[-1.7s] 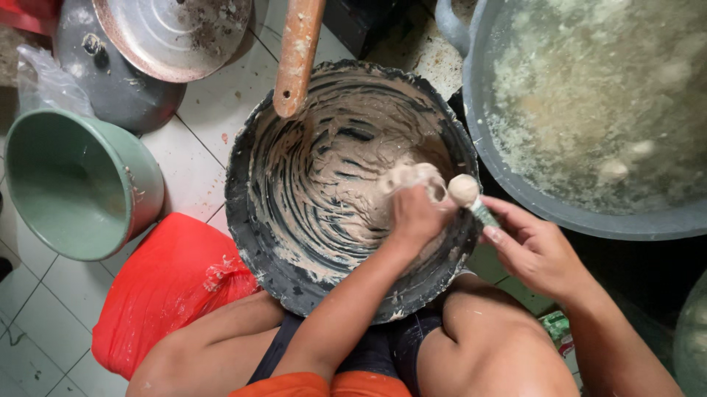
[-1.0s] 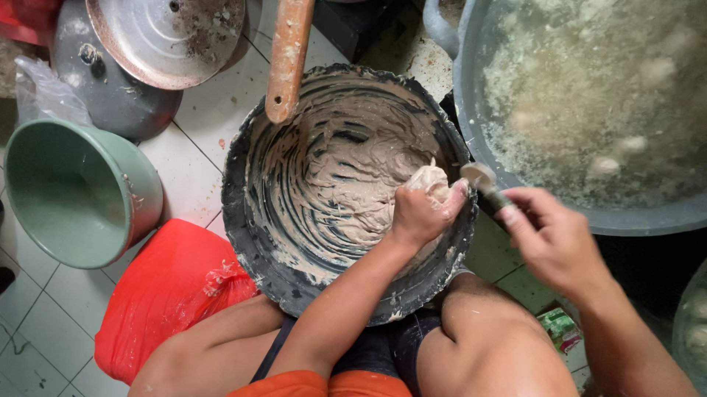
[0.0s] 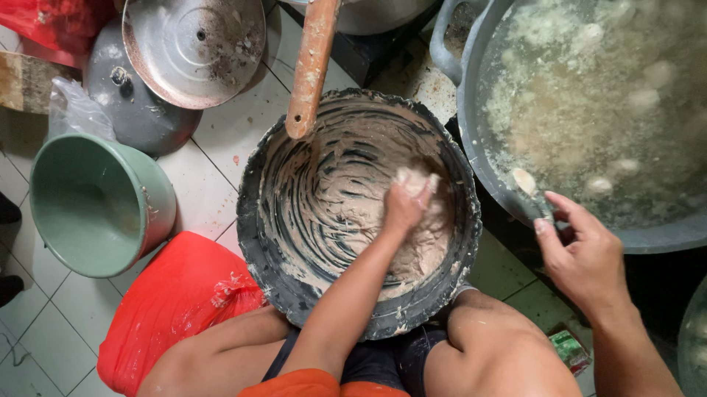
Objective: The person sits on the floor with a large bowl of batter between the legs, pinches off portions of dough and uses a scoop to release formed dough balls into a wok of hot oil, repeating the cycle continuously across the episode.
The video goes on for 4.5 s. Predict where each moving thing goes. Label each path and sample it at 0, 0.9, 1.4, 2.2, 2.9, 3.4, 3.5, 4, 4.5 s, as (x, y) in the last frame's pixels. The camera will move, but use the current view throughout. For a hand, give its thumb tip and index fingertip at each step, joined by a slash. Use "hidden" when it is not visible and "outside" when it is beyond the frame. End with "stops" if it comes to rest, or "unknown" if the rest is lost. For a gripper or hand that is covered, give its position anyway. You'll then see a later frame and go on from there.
small green-handled scoop: (534, 194) (506, 199) (549, 177) (504, 209) (470, 223) (587, 179) (568, 184) (465, 226) (549, 193)
left hand: (433, 179)/(416, 175) (420, 215)/(387, 205) (456, 202)/(442, 216) (443, 204)/(427, 213) (458, 212)/(450, 213) (411, 141)/(391, 155) (436, 160)/(423, 175) (462, 218)/(453, 217) (452, 202)/(436, 206)
right hand: (540, 221)/(552, 193) (516, 223)/(513, 198) (552, 207)/(560, 188) (512, 232)/(507, 207) (486, 246)/(475, 219) (586, 208)/(599, 183) (568, 212)/(574, 185) (482, 248)/(477, 220) (559, 218)/(567, 185)

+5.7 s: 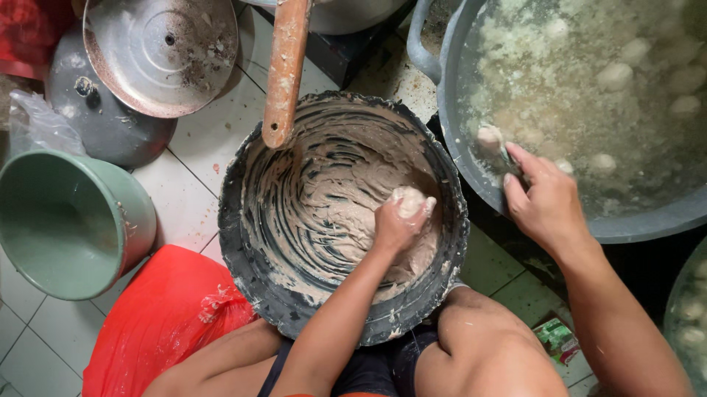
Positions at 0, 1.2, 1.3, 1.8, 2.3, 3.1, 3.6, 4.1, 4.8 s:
small green-handled scoop: (503, 150) (528, 179) (493, 204) (459, 207) (518, 145) (487, 201) (466, 205) (530, 171) (542, 177)
left hand: (428, 203)/(418, 200) (438, 202)/(425, 213) (445, 203)/(430, 217) (437, 214)/(407, 219) (432, 209)/(421, 213) (436, 196)/(419, 199) (455, 201)/(442, 205) (349, 161)/(311, 160) (358, 157)/(353, 151)
right hand: (506, 177)/(510, 145) (533, 205)/(536, 183) (507, 222)/(507, 200) (474, 227)/(465, 205) (526, 170)/(534, 153) (499, 228)/(495, 199) (488, 234)/(484, 203) (539, 207)/(547, 172) (549, 207)/(555, 183)

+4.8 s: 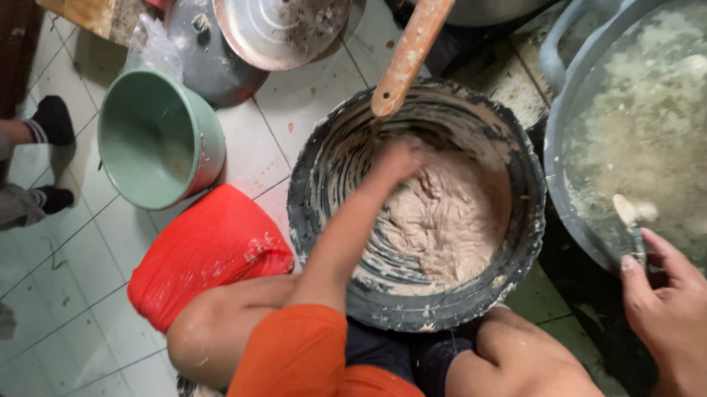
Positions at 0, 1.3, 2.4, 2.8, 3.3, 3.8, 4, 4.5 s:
small green-handled scoop: (631, 224) (526, 237) (576, 195) (624, 182) (512, 228) (525, 227) (531, 227) (546, 227)
beige dough mass: (440, 212) (431, 206) (431, 212) (425, 209) (423, 209) (447, 206) (449, 204) (434, 206)
left hand: (432, 152)/(427, 145) (509, 225)/(497, 213) (468, 185)/(440, 190) (505, 206)/(490, 216) (512, 222)/(500, 214) (397, 161)/(376, 161) (453, 191)/(435, 197) (517, 216)/(494, 220)
right hand: (629, 256)/(644, 234) (544, 269)/(532, 241) (579, 226)/(580, 198) (620, 214)/(634, 197) (531, 252)/(522, 232) (580, 205)/(590, 185) (592, 216)/(602, 197) (563, 260)/(568, 238)

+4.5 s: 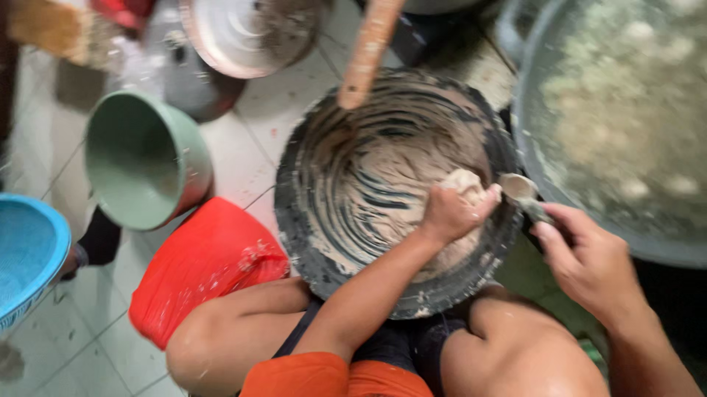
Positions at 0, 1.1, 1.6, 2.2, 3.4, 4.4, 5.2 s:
small green-handled scoop: (527, 201) (533, 210) (558, 208) (550, 211) (572, 198) (528, 203) (574, 156)
left hand: (498, 193)/(477, 199) (501, 204)/(481, 208) (477, 183)/(458, 158) (491, 192)/(478, 201) (500, 198)/(481, 206) (499, 201)/(479, 204) (467, 201)/(450, 193)
right hand: (546, 230)/(549, 209) (549, 240)/(551, 209) (563, 240)/(568, 206) (567, 235)/(569, 218) (581, 225)/(585, 213) (544, 229)/(546, 200) (584, 181)/(594, 153)

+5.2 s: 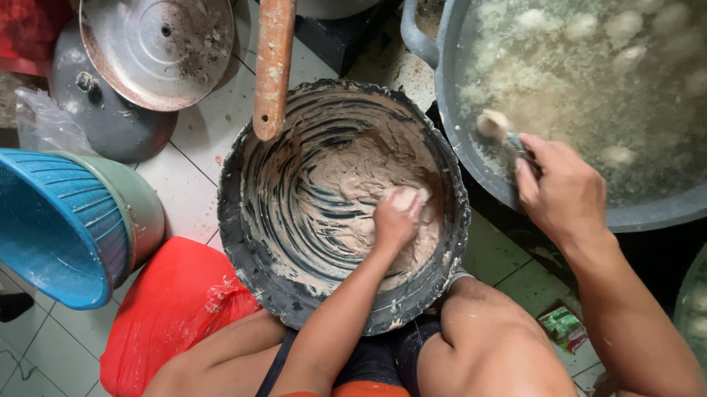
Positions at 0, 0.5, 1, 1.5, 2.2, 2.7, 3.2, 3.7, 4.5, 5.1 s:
small green-handled scoop: (508, 138) (460, 207) (520, 179) (456, 210) (518, 137) (458, 208) (523, 181) (456, 208) (565, 91) (456, 198)
left hand: (423, 195)/(406, 190) (456, 200)/(442, 202) (438, 193)/(422, 197) (454, 205)/(445, 201) (433, 184)/(421, 192) (454, 197)/(444, 200) (437, 193)/(425, 201) (454, 196)/(446, 194) (435, 177)/(424, 189) (450, 187)/(436, 186)
right hand: (522, 161)/(526, 133) (479, 232)/(476, 204) (533, 205)/(536, 170) (474, 238)/(466, 206) (530, 161)/(536, 138) (477, 232)/(474, 208) (538, 210)/(543, 180) (475, 231)/(462, 202) (569, 128)/(578, 108) (475, 213)/(462, 199)

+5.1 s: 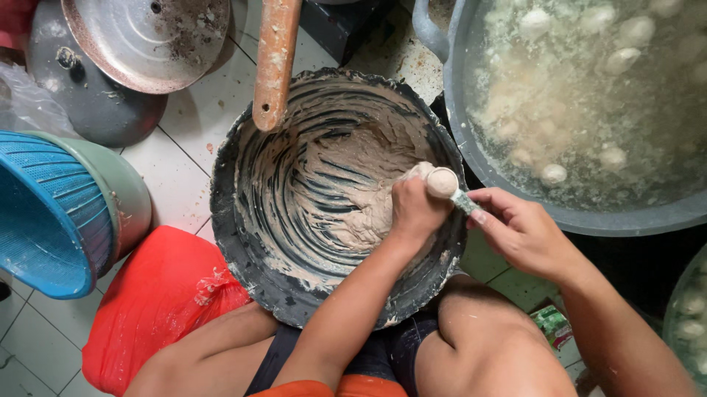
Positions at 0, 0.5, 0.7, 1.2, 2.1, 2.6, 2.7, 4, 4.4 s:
small green-handled scoop: (456, 195) (510, 143) (461, 190) (485, 135) (462, 186) (518, 141) (527, 131) (523, 130) (462, 203)
left hand: (449, 184)/(436, 182) (444, 181)/(432, 196) (450, 188)/(441, 189) (393, 213)/(371, 225) (452, 188)/(439, 184) (432, 179)/(413, 183) (434, 180)/(418, 187) (443, 190)/(432, 206) (454, 198)/(445, 197)
right hand: (474, 212)/(462, 197) (519, 173)/(518, 141) (479, 220)/(474, 189) (493, 169)/(495, 137) (483, 211)/(479, 186) (529, 170)/(528, 138) (539, 166)/(541, 132) (526, 161)/(535, 140) (481, 225)/(475, 202)

